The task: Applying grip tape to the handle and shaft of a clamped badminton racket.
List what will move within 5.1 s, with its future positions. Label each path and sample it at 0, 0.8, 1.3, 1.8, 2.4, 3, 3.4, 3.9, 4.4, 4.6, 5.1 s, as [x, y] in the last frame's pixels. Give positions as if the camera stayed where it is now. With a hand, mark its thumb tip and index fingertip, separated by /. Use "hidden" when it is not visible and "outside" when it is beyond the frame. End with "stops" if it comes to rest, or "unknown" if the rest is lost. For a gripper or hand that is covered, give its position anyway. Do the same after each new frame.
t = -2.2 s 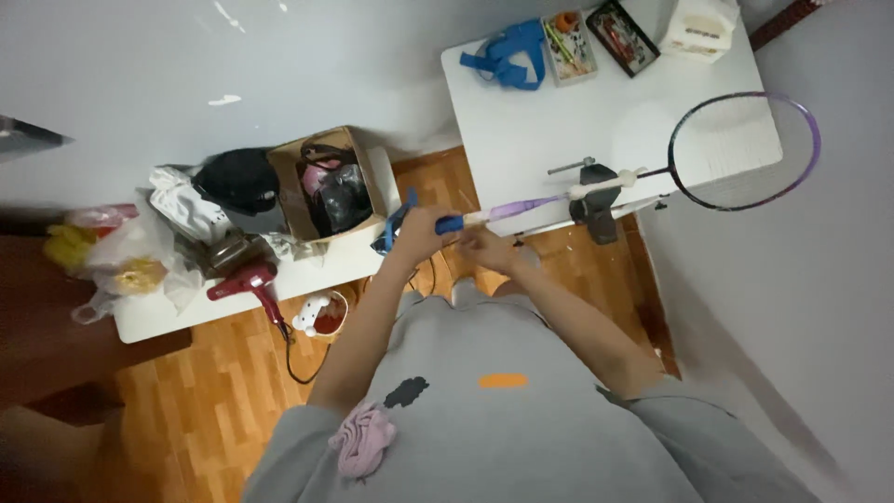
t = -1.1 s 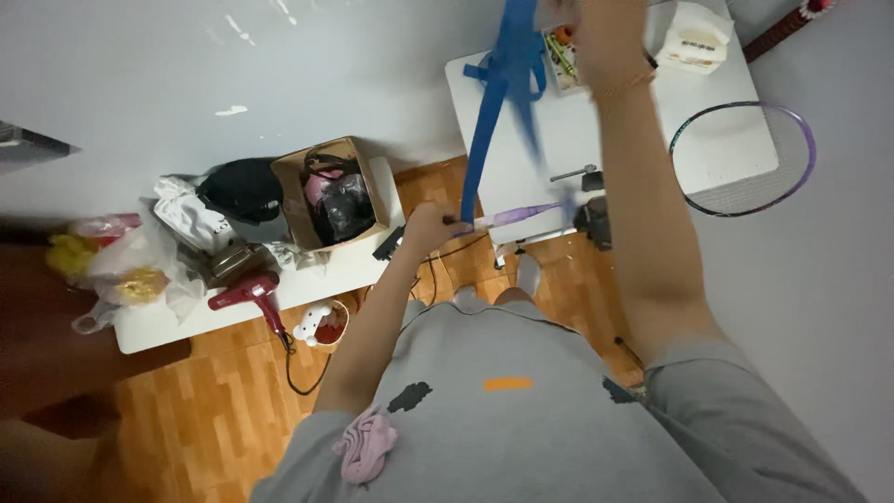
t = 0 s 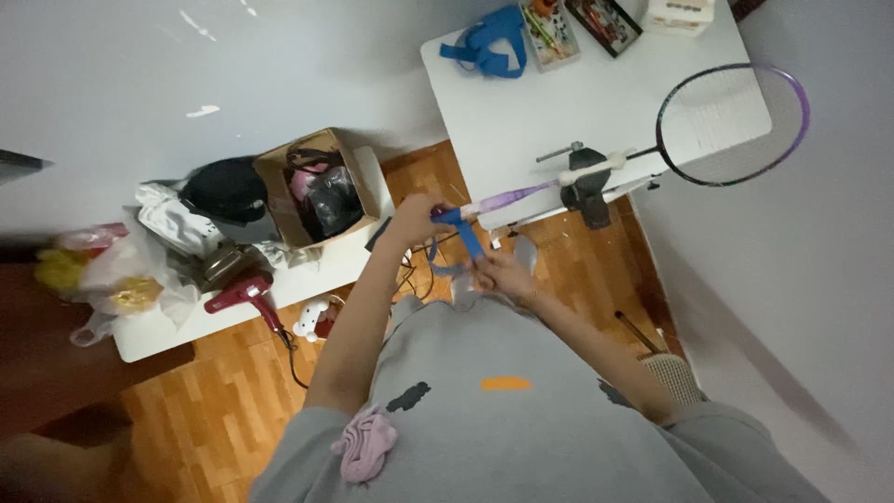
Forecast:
blue grip tape strip: [468, 240] [489, 79] [479, 124] [449, 222] [467, 231] [460, 182] [472, 113] [445, 132] [466, 230] [468, 224] [472, 150]
left hand: [453, 230]/[453, 209] [462, 214]/[450, 198] [466, 220]/[457, 201] [460, 225]/[454, 206] [455, 229]/[455, 207] [455, 215]/[451, 209] [461, 214]/[447, 214] [468, 220]/[463, 200] [456, 228]/[457, 210] [460, 226]/[461, 208] [459, 209]/[457, 199]
right hand: [476, 257]/[465, 269] [506, 32]/[488, 38] [484, 190]/[479, 196] [458, 239]/[455, 233] [473, 241]/[463, 247] [467, 147]/[453, 145] [529, 47]/[518, 57] [467, 226]/[462, 193] [470, 245]/[463, 249] [470, 230]/[467, 238] [491, 113]/[476, 113]

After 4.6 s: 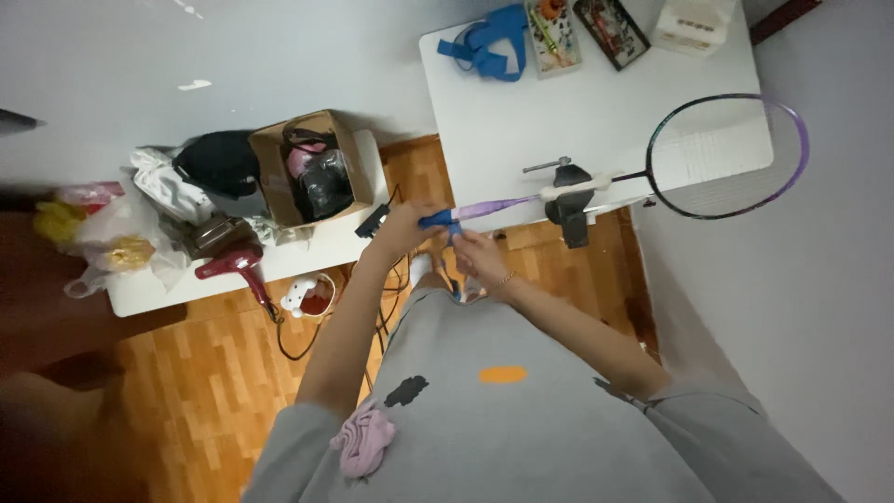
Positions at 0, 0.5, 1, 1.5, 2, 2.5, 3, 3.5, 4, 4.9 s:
blue grip tape strip: [453, 231] [460, 157] [452, 113] [435, 145] [447, 154] [472, 109] [454, 217] [471, 227] [498, 119] [480, 144]
left hand: [444, 232]/[446, 213] [446, 213]/[445, 203] [453, 209]/[445, 205] [454, 231]/[454, 212] [460, 228]/[454, 213] [469, 223]/[455, 193] [464, 224]/[463, 207] [464, 231]/[464, 207] [473, 207]/[468, 205] [474, 205]/[457, 204]
right hand: [454, 236]/[451, 244] [478, 125]/[463, 123] [493, 177]/[487, 182] [454, 235]/[455, 226] [467, 212]/[458, 219] [543, 55]/[520, 55] [468, 234]/[466, 207] [482, 238]/[474, 243] [555, 90]/[541, 83] [468, 230]/[465, 215]

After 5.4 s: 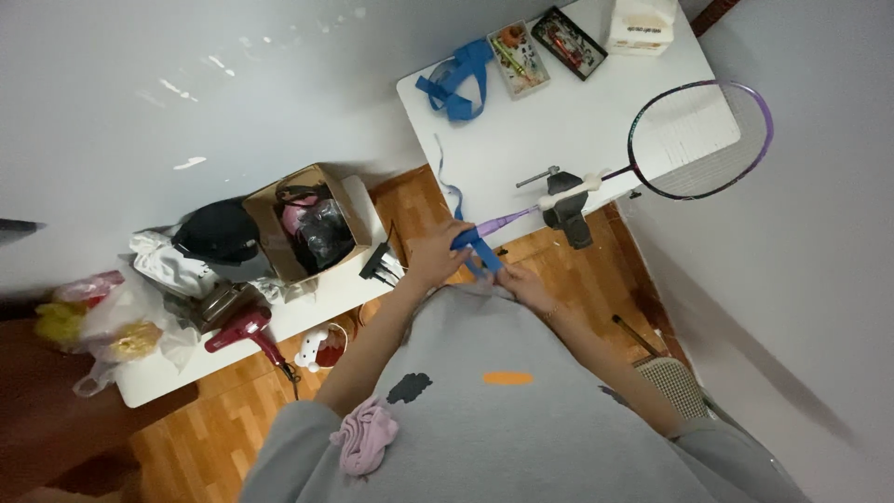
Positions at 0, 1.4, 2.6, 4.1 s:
blue grip tape strip: [479, 247] [463, 242] [470, 158] [466, 218]
left hand: [470, 250]/[472, 227] [474, 248]/[471, 232] [466, 211]/[457, 215] [474, 227]/[467, 213]
right hand: [496, 272]/[488, 286] [469, 248]/[465, 249] [485, 122]/[472, 123] [480, 208]/[473, 227]

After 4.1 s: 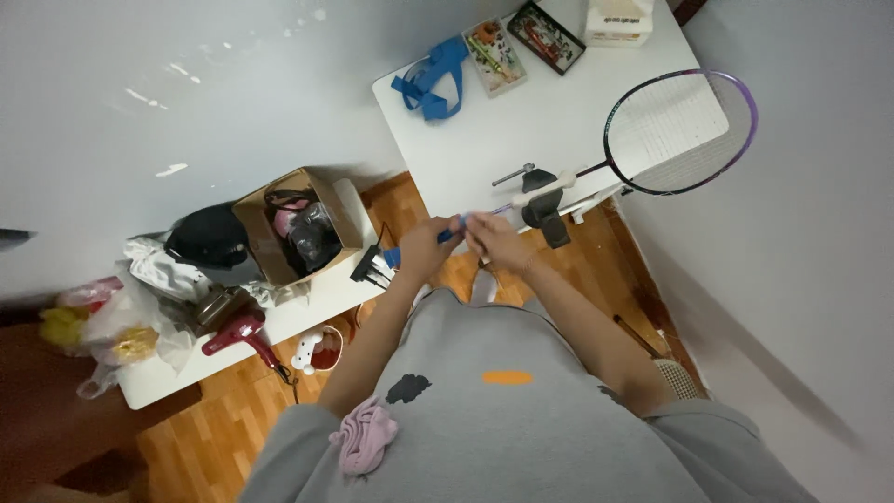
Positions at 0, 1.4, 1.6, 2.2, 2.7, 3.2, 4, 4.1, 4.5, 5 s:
blue grip tape strip: [455, 226] [466, 236] [461, 228] [453, 202] [465, 230] [460, 217] [459, 224] stops
left hand: [464, 235]/[457, 220] [463, 249]/[458, 220] [464, 236]/[461, 221] [466, 216]/[441, 206] [448, 233]/[462, 211] [464, 221]/[461, 216] [464, 219]/[461, 213] [463, 219]/[464, 218] [459, 220]/[463, 217] [466, 239]/[460, 209]
right hand: [469, 216]/[463, 235] [480, 245]/[473, 257] [466, 211]/[461, 221] [478, 230]/[478, 233] [478, 242]/[477, 255] [475, 206]/[470, 218] [475, 240]/[474, 229] [469, 236]/[475, 208] [468, 233]/[464, 239] [467, 234]/[464, 238]

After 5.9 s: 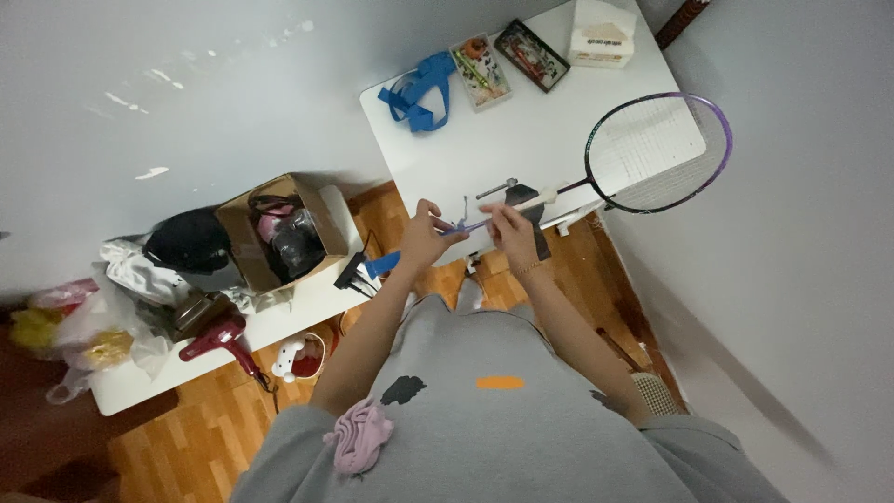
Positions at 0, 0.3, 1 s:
right hand: [491, 212]/[481, 213] [467, 249]/[472, 219] [468, 225]/[460, 222]

